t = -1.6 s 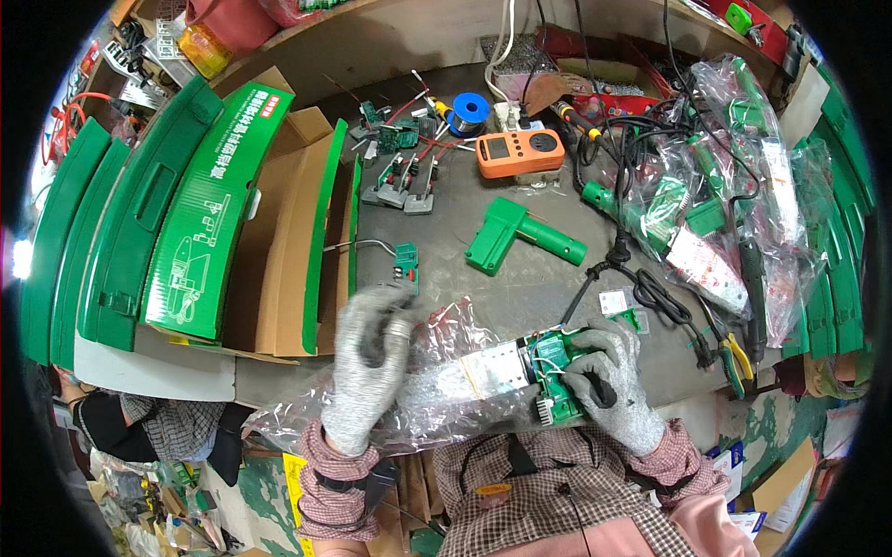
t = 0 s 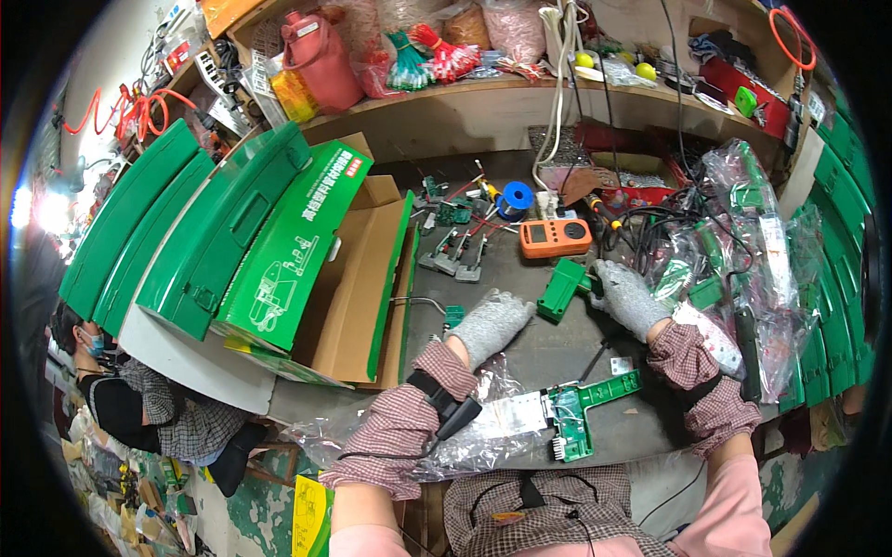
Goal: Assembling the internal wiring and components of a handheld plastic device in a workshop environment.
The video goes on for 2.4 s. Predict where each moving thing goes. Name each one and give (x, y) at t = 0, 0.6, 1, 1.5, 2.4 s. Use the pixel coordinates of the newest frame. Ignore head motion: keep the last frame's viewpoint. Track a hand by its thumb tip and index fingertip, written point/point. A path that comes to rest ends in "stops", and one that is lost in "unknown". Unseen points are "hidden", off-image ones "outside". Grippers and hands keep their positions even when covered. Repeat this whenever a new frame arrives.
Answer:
black and yellow soldering iron: (602, 212) (602, 212) (602, 212) (694, 201) (609, 329)
left hand: (518, 319)/(524, 314) (517, 334)/(519, 324) (530, 325)/(522, 311) (519, 334)/(521, 325) (565, 380)/(557, 346)
right hand: (595, 297)/(598, 271) (615, 259)/(608, 268) (604, 205)/(605, 199) (693, 198)/(694, 180) (594, 367)/(603, 347)

